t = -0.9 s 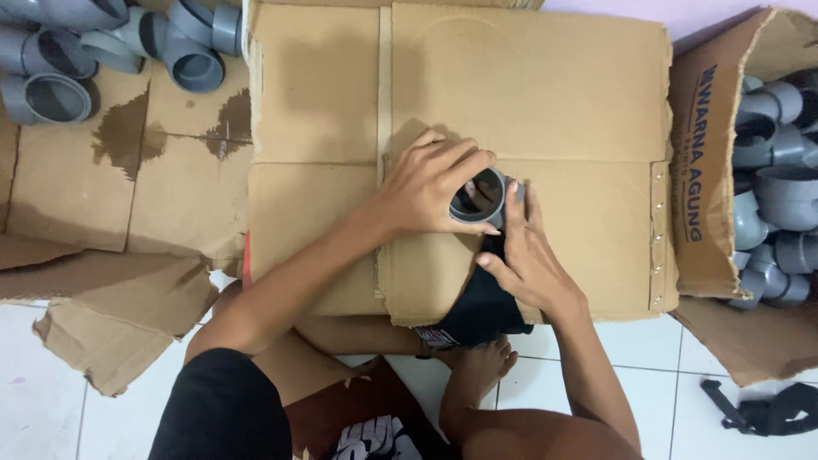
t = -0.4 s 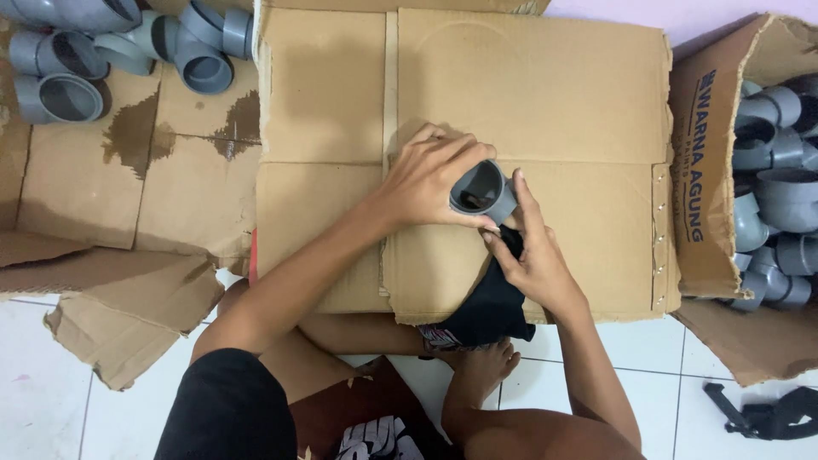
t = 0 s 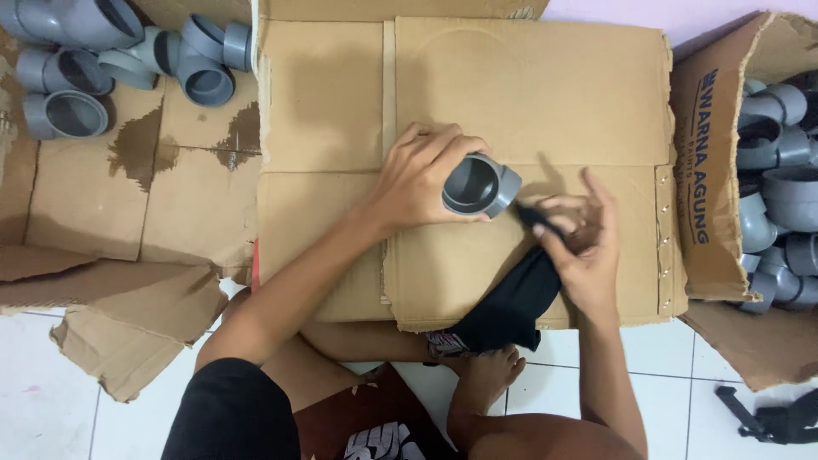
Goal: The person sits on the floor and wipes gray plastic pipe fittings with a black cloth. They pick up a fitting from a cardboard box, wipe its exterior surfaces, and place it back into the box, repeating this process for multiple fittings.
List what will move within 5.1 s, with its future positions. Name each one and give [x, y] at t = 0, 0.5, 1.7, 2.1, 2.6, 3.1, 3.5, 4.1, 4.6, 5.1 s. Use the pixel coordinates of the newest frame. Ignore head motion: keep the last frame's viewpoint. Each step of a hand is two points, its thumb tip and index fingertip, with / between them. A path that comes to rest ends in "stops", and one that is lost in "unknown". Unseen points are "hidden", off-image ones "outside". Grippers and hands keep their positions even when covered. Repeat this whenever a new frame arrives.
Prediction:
gray plastic elbow pipe fitting: [481, 185] [490, 193] [486, 186] [491, 202] [477, 196] [469, 201] [472, 198] [472, 210] [483, 199] [498, 204]
left hand: [495, 225]/[492, 149] [502, 230]/[498, 158] [487, 216]/[506, 153] [488, 233]/[509, 171] [482, 201]/[492, 170] [477, 175]/[478, 185] [472, 170]/[475, 185] [480, 179]/[477, 188] [490, 235]/[488, 154] [480, 245]/[509, 169]
right hand: [534, 230]/[585, 168] [498, 235]/[540, 169] [503, 221]/[542, 171] [502, 228]/[528, 171] [548, 203]/[539, 193] [491, 238]/[462, 230] [497, 227]/[475, 216] [523, 219]/[500, 197] [515, 217]/[516, 188] [547, 202]/[543, 198]

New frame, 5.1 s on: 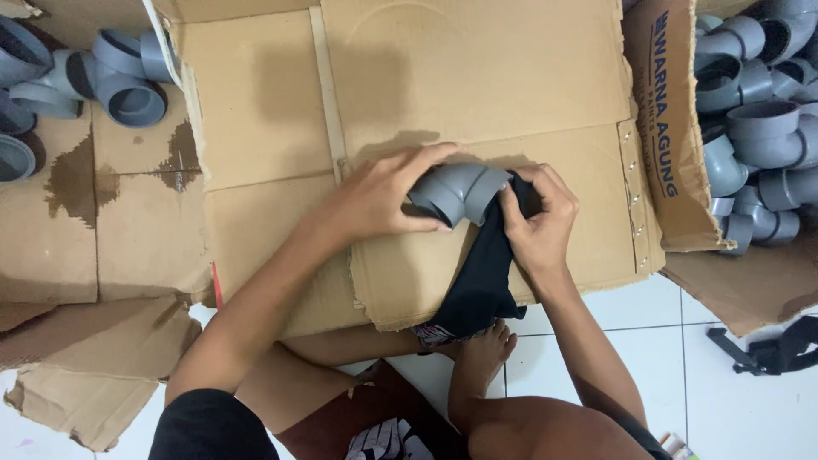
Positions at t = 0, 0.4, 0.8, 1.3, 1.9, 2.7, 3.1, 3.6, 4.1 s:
gray plastic elbow pipe fitting: [456, 192] [436, 211] [435, 212] [428, 213] [435, 204] [446, 173] [438, 186] [445, 180] [453, 183]
black cloth: [483, 279] [477, 287] [473, 289] [465, 289] [471, 289] [470, 291] [473, 290] [469, 295] [466, 296]
left hand: [443, 237]/[460, 154] [420, 187]/[460, 173] [423, 180]/[450, 183] [423, 180]/[449, 179] [417, 176]/[441, 167] [447, 207]/[438, 138] [447, 214]/[442, 147] [447, 227]/[445, 149] [444, 223]/[450, 146]
right hand: [507, 182]/[502, 178] [476, 209]/[467, 196] [474, 212]/[458, 197] [463, 223]/[442, 220] [474, 208]/[465, 195] [489, 208]/[464, 204] [491, 210]/[472, 200] [470, 226]/[443, 222] [470, 227]/[445, 221]

